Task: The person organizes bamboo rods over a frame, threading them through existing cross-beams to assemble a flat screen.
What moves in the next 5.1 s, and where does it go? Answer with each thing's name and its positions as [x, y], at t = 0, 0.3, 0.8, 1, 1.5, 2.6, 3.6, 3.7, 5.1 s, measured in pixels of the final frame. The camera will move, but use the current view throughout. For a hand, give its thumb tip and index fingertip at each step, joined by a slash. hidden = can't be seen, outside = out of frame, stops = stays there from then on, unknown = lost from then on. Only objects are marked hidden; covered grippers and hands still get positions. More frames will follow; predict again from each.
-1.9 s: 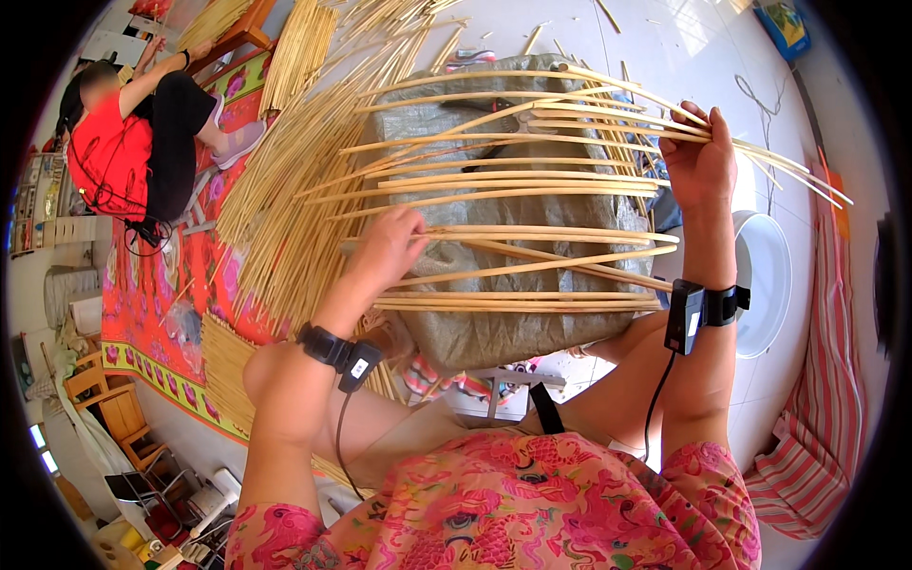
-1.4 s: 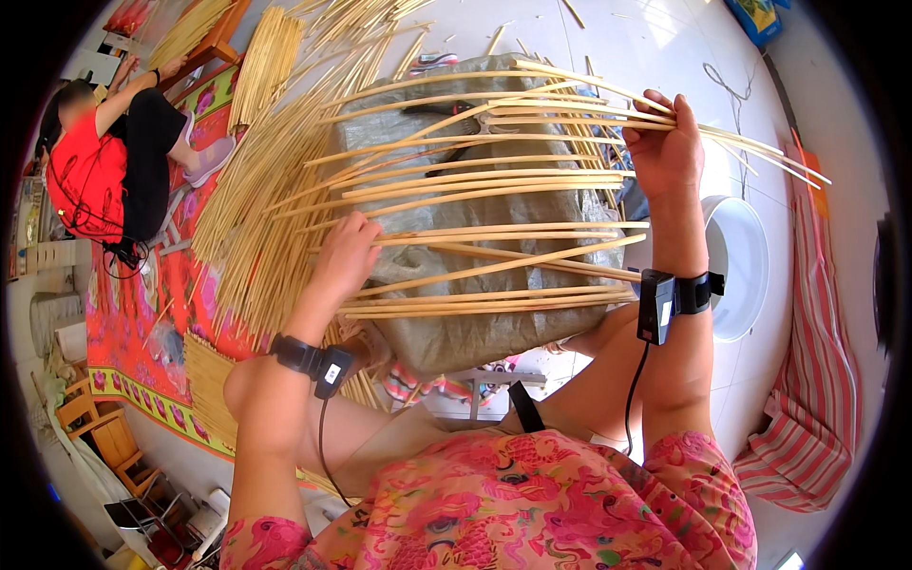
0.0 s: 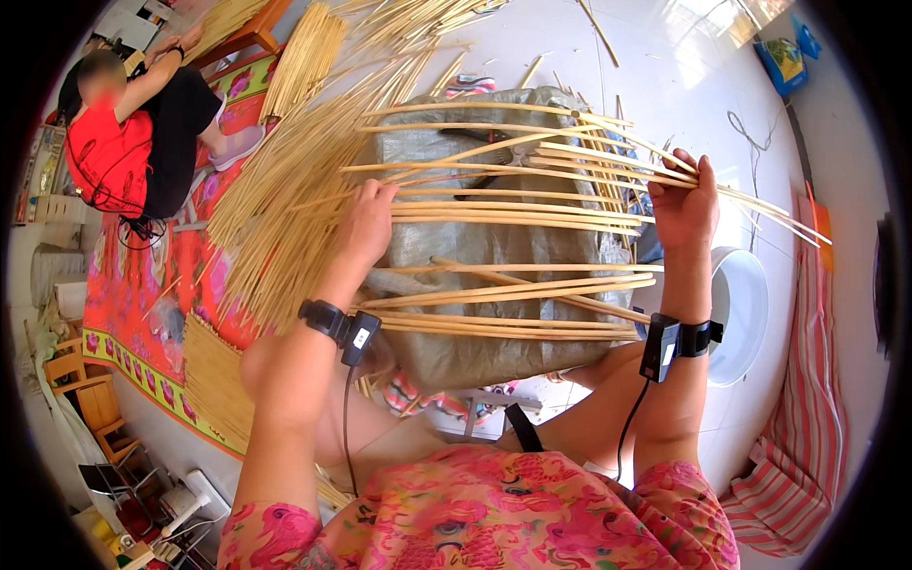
bamboo rod: [506, 212] [506, 212] [514, 208] [513, 209] [434, 76] [266, 129] [251, 155] [249, 158] hidden
bamboo rod: [499, 205] [499, 205] [506, 218] [505, 221] [481, 218] stops
left hand: [386, 205]/[393, 192] [389, 208]/[393, 194] [387, 213]/[382, 205] [392, 217]/[388, 210] [355, 203]/[367, 215] [288, 205]/[288, 205] [268, 212]/[275, 213] [266, 211]/[273, 213] [412, 241]/[415, 229]

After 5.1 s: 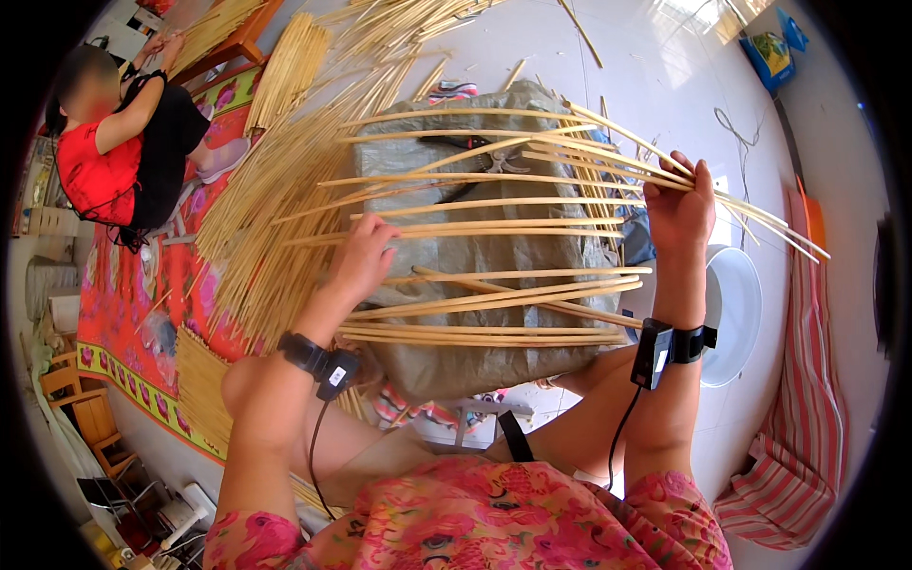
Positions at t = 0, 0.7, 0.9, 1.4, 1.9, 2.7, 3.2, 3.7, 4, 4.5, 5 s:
bundle of bamboo rods: [680, 181] [677, 180] [681, 182] [694, 190] [707, 196] [694, 196] [688, 194] [683, 192] [686, 196] [694, 198] [696, 192]
bamboo rod: [470, 111] [470, 111] [470, 111] [470, 111] [470, 111] [470, 111] [470, 111] [470, 111] [470, 111] [485, 131] [461, 190]
bamboo rod: [470, 133] [470, 133] [470, 133] [470, 133] [470, 133] [470, 133] [470, 133] [470, 133] [470, 133] [477, 146] [473, 193]
bamboo rod: [439, 162] [439, 162] [439, 162] [439, 162] [439, 162] [454, 206] stops
bamboo rod: [475, 175] [475, 175] [475, 175] [475, 175] [481, 177] [487, 208] [472, 219] stops
bamboo rod: [492, 201] [492, 201] [492, 201] [493, 219] [493, 228] stops
bamboo rod: [492, 231] [497, 260] [488, 265] stops
bamboo rod: [463, 225] [463, 225] [463, 225] [468, 256] [478, 262] stops
left hand: [391, 251]/[394, 238] [406, 269]/[409, 257] [406, 243]/[405, 221] [414, 243]/[410, 220] [387, 213]/[382, 175] [406, 241]/[405, 227] [413, 221]/[410, 186] [402, 186]/[401, 144] [406, 170]/[405, 127] [397, 155]/[401, 135] [401, 242]/[407, 240]
right hand: [701, 165]/[673, 155] [700, 163]/[671, 153] [703, 165]/[675, 155] [720, 179]/[695, 164] [732, 195]/[710, 171] [719, 189]/[699, 171] [714, 187]/[694, 170] [709, 186]/[691, 173] [710, 185]/[693, 174] [715, 188]/[699, 175] [716, 183]/[700, 166]

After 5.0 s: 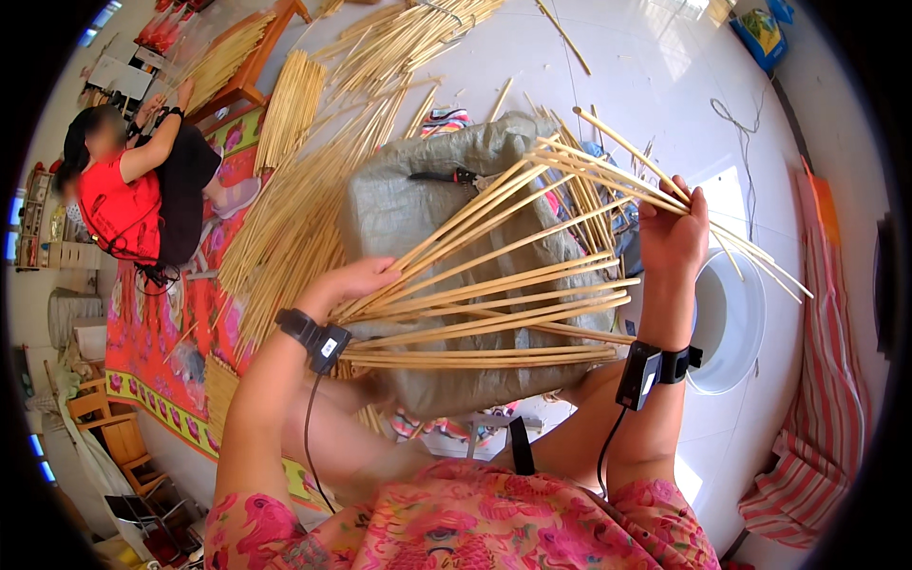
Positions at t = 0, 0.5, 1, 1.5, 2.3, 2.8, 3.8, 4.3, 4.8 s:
bamboo rod: [453, 222] [440, 225] [440, 215] [386, 192] [361, 195] [363, 202] [360, 205] [260, 172] [256, 175]
bamboo rod: [459, 228] [449, 243] [448, 222] stops
left hand: [401, 275]/[408, 272] [396, 277]/[408, 279] [386, 272]/[399, 273] [366, 247]/[382, 244] [361, 242]/[370, 223] [362, 251]/[364, 249] [350, 281]/[355, 278] [291, 227]/[305, 216] [295, 228]/[297, 220]
right hand: [697, 193]/[677, 178] [692, 184]/[667, 171] [695, 186]/[671, 173] [693, 184]/[669, 172] [687, 182]/[663, 173] stops

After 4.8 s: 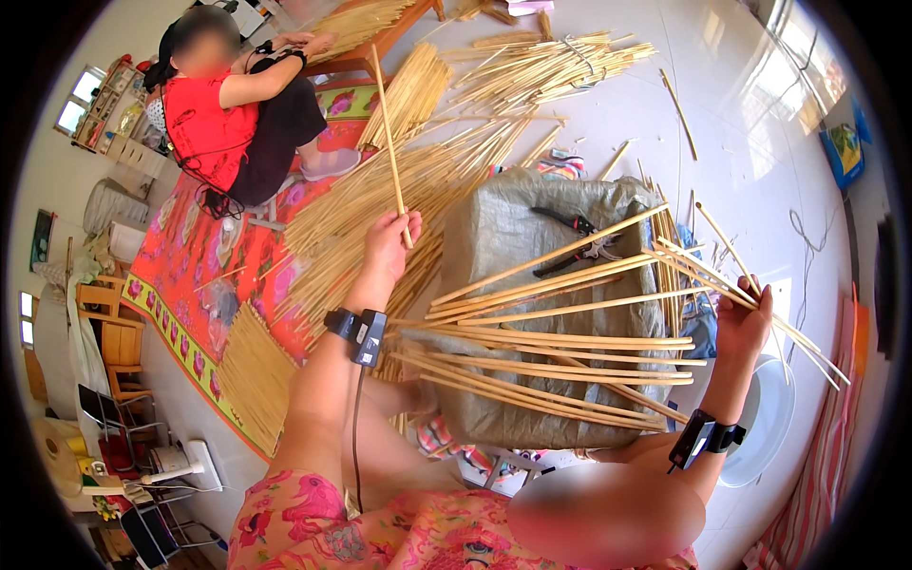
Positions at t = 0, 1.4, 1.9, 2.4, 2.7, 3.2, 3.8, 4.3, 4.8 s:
bamboo rod: [551, 256] [551, 256] [562, 256] [561, 264] [562, 257] [559, 238] [553, 217] stops
bamboo rod: [544, 284] [544, 284] [544, 284] [544, 284] [551, 279] [551, 264] [545, 247] stops
bamboo rod: [549, 289] [549, 289] [549, 289] [549, 289] [554, 285] [554, 270] [548, 253] stops
thin reddish bamboo rod: hidden hidden hidden hidden [545, 300] [545, 300] [545, 300] [545, 300] [562, 290]
left hand: [405, 215]/[408, 208] [480, 281]/[477, 268] [487, 298]/[481, 291] [485, 311]/[488, 300] [483, 297]/[483, 288] [472, 266]/[472, 249] [486, 290]/[485, 274] [487, 311]/[485, 303] [484, 297]/[481, 289]

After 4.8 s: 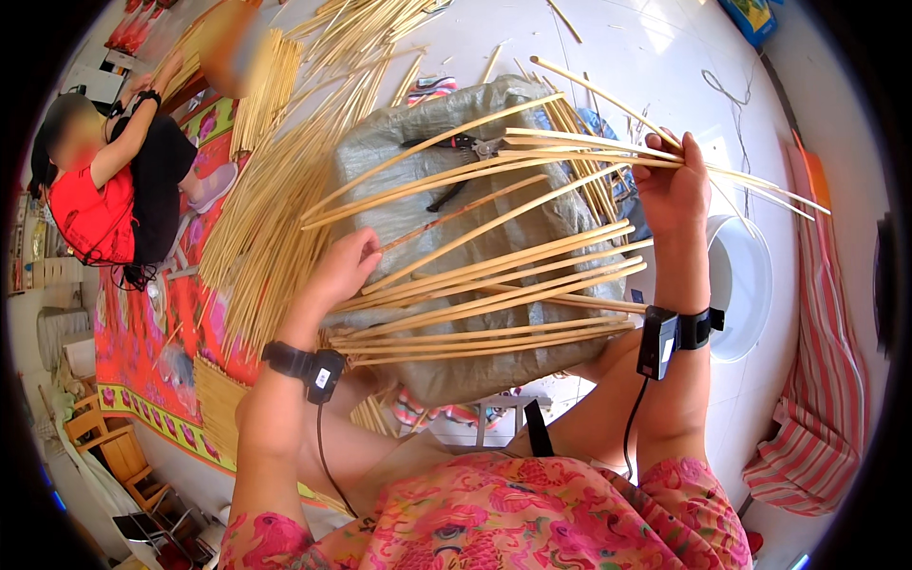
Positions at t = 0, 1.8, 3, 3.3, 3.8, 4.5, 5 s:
thin reddish bamboo rod: [442, 219] [429, 184] stops
bamboo rod: [487, 272] [489, 268] [466, 220] [465, 219] [465, 219] hidden hidden
bamboo rod: [480, 266] [482, 263] [459, 216] [458, 215] [458, 215] hidden hidden
bamboo rod: [492, 299] [492, 299] [492, 299] [492, 299] [493, 295] [487, 220] hidden
bamboo rod: [496, 305] [496, 305] [496, 305] [496, 305] [496, 301] [495, 237] [489, 241]
bamboo rod: [499, 278] [499, 278] [494, 249] [487, 231] [483, 229] hidden hidden
left hand: [380, 257]/[373, 250] [415, 291]/[408, 285] [409, 278]/[414, 289] [404, 263]/[407, 255] [431, 320]/[430, 308] [419, 259]/[424, 241] [435, 358]/[433, 345]

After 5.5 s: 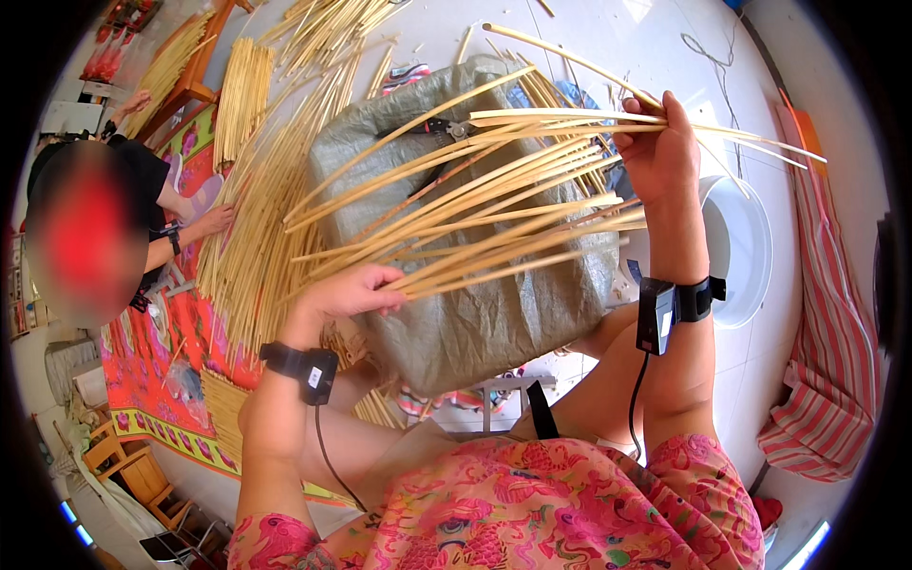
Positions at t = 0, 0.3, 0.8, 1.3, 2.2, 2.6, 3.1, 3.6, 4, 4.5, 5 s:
bundle of bamboo rods: [653, 123] [652, 123] [650, 121] [650, 123] [670, 115] [629, 127] [585, 138] [524, 147] [480, 152] [409, 168] [469, 153]
bunch of bamboo rods: [477, 259] [451, 197] [442, 199] [438, 203] hidden hidden hidden hidden hidden hidden hidden
bamboo rod with reddish marks: [492, 275] [473, 251] [479, 290] [479, 291] [413, 162] [352, 133] [340, 133] [348, 137] [416, 135] [400, 125] [393, 127]
left hand: [406, 301]/[411, 300] [382, 258]/[380, 254] [374, 238]/[371, 207] [409, 330]/[403, 316] [350, 247]/[354, 271] [333, 211]/[339, 245] [330, 196]/[354, 206] [345, 202]/[369, 192] [396, 223]/[415, 231] [416, 209]/[419, 216] [391, 201]/[416, 209]
right hand: [666, 96]/[639, 92] [667, 99]/[638, 96] [662, 96]/[636, 94] [661, 96]/[634, 96] [694, 98]/[671, 89] [639, 94]/[618, 93] [589, 106]/[565, 114] [487, 158]/[471, 183] [462, 184]/[452, 202] [428, 223]/[442, 221] [445, 188]/[435, 197]

